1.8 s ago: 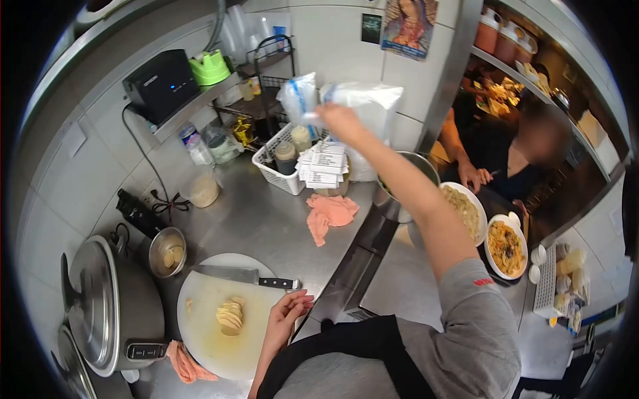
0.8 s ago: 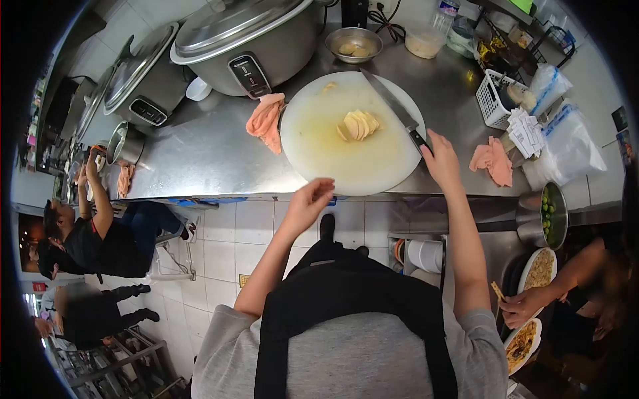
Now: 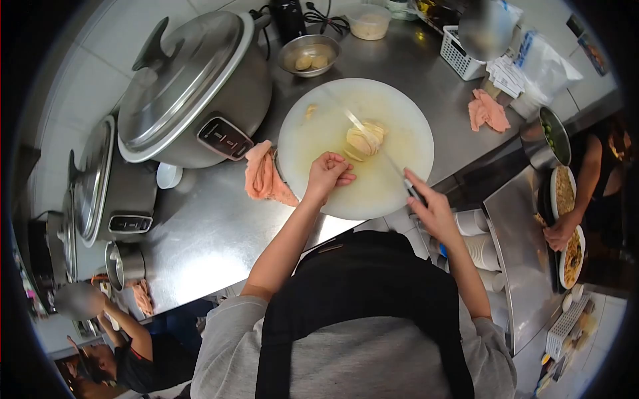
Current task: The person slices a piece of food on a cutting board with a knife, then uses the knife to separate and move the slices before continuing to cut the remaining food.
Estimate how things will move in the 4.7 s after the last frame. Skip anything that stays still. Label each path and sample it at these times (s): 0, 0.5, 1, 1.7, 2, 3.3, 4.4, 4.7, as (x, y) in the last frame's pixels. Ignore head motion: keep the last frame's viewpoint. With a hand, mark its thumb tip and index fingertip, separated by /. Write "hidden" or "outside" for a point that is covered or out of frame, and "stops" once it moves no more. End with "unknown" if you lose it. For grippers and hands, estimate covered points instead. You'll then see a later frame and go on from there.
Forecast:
large chef's knife with black handle: (377, 148) (367, 167) (363, 173) (364, 166) (358, 168) (355, 164) (354, 157) (361, 154)
right hand: (410, 199)/(409, 169) (398, 206)/(391, 182) (388, 212)/(384, 189) (390, 213)/(388, 185) (390, 229)/(386, 193) (385, 219)/(381, 184) (387, 192)/(375, 164) (393, 190)/(380, 163)

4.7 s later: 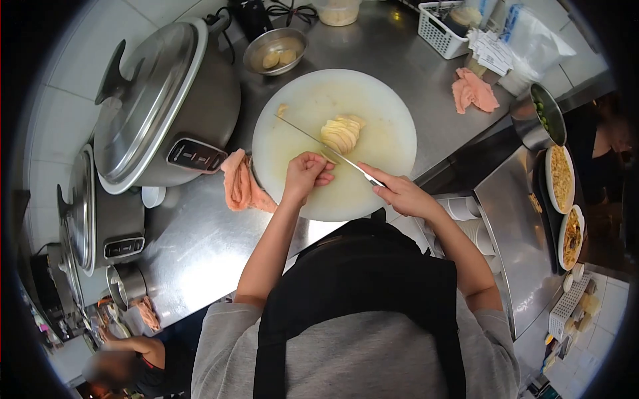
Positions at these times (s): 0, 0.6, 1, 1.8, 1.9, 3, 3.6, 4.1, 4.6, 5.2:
large chef's knife with black handle: (336, 154) (342, 157) (335, 157) (335, 156) (334, 158) (329, 164) (329, 161) (325, 153) (326, 151) (334, 154)
left hand: (323, 158)/(324, 161) (336, 149)/(331, 152) (316, 163)/(318, 164) (323, 156)/(328, 163) (323, 156)/(328, 164) (324, 153)/(329, 163) (324, 156)/(330, 163) (325, 157)/(329, 164) (312, 149)/(319, 148) (306, 149)/(304, 140)
right hand: (374, 189)/(357, 162) (373, 192)/(359, 164) (373, 194)/(357, 167) (375, 201)/(361, 171) (376, 208)/(362, 176) (373, 215)/(360, 183) (373, 208)/(358, 177) (363, 195)/(349, 167) (366, 186)/(350, 162) (362, 192)/(350, 165)

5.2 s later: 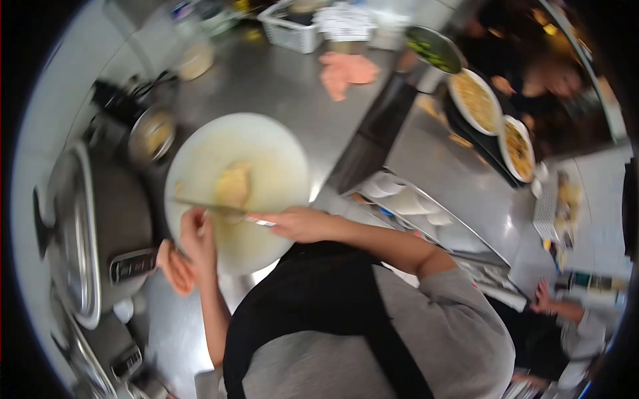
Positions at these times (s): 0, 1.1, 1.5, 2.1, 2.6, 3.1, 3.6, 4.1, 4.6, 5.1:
large chef's knife with black handle: (230, 212) (228, 217) (230, 220) (243, 218) (235, 213) (237, 225) (237, 223) stops
left hand: (208, 217)/(203, 210) (233, 217)/(237, 218) (232, 214)/(239, 217) (226, 215)/(232, 220) (230, 216)/(237, 219) (232, 213)/(238, 215) stops
right hand: (271, 231)/(248, 215) (276, 238)/(254, 220) (285, 249)/(261, 226) (287, 248)/(266, 217) (295, 249)/(271, 226) (298, 257)/(268, 237) (298, 255)/(268, 236) (300, 254)/(268, 235) (299, 250)/(267, 232) (294, 244)/(263, 227)

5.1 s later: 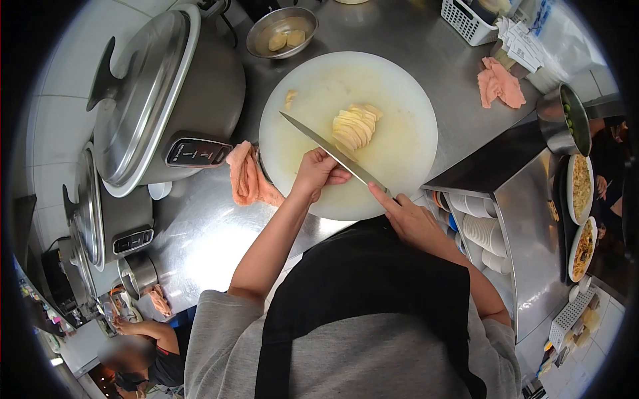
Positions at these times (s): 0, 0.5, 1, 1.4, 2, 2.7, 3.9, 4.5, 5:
large chef's knife with black handle: (342, 161) (338, 151) (330, 145) (331, 147) (339, 155) (343, 154) (361, 163) (394, 241) (389, 274)
chunk of peeled ginger: hidden hidden (334, 167) (332, 167) (332, 167) (339, 161) (331, 172) (347, 206) (348, 208)
left hand: (342, 152)/(345, 156) (339, 155)/(343, 157) (332, 161)/(332, 164) (348, 151)/(349, 148) (341, 138)/(337, 134) (337, 159)/(340, 159) (334, 181)/(323, 167) (339, 199)/(341, 188) (338, 198)/(342, 194)
right hand: (390, 217)/(373, 184) (378, 198)/(364, 167) (370, 186)/(355, 155) (368, 190)/(352, 160) (379, 200)/(363, 170) (384, 198)/(370, 167) (386, 221)/(385, 183) (405, 282)/(411, 250) (399, 299)/(401, 270)

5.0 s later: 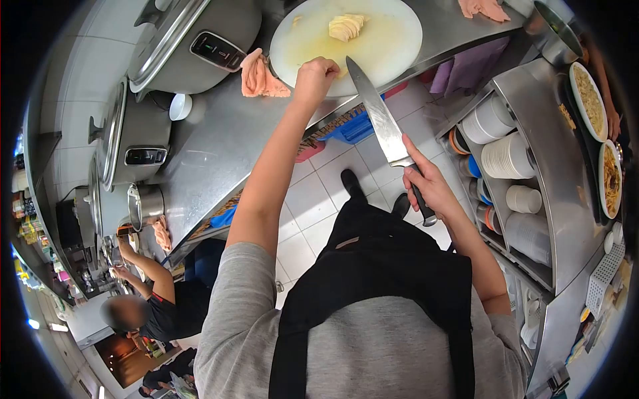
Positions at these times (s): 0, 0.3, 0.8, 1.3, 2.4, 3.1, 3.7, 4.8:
large chef's knife with black handle: (389, 138) (387, 138) (381, 148) (363, 129) (400, 118) (381, 131) (381, 137) (360, 133)
left hand: (333, 74)/(337, 70) (333, 73)/(336, 71) (333, 73)/(335, 69) (298, 74)/(297, 68) (331, 42)/(329, 41) (332, 72)/(336, 67) (336, 74)/(339, 69) (330, 74)/(331, 73)
right hand: (405, 171)/(404, 137) (404, 172)/(402, 137) (396, 186)/(395, 149) (376, 164)/(377, 128) (403, 165)/(415, 128) (398, 175)/(398, 136) (399, 177)/(398, 140) (370, 173)/(376, 137)

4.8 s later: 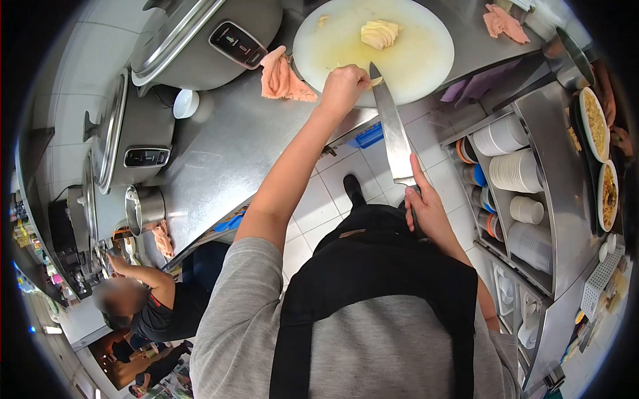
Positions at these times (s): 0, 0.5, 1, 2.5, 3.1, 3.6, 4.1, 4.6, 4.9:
large chef's knife with black handle: (397, 150) (381, 131) (367, 112) (398, 127) (408, 149) (404, 152) (398, 149) (392, 145) (386, 141)
chunk of peeled ginger: (367, 85) (357, 82) (336, 76) (363, 80) (367, 80) (368, 79) (366, 79) (362, 81) (360, 80)
left hand: (363, 82)/(365, 81) (352, 85)/(355, 80) (335, 74)/(336, 70) (348, 69)/(346, 66) (362, 80)/(366, 75) (363, 80)/(366, 75) (362, 80)/(363, 75) (355, 82)/(357, 81) (355, 83)/(357, 79)
right hand: (406, 191)/(412, 154) (390, 171)/(396, 136) (374, 144)/(381, 110) (410, 170)/(415, 135) (422, 190)/(425, 154) (419, 194)/(420, 157) (411, 190)/(413, 154) (405, 187)/(408, 152) (396, 180)/(402, 145)

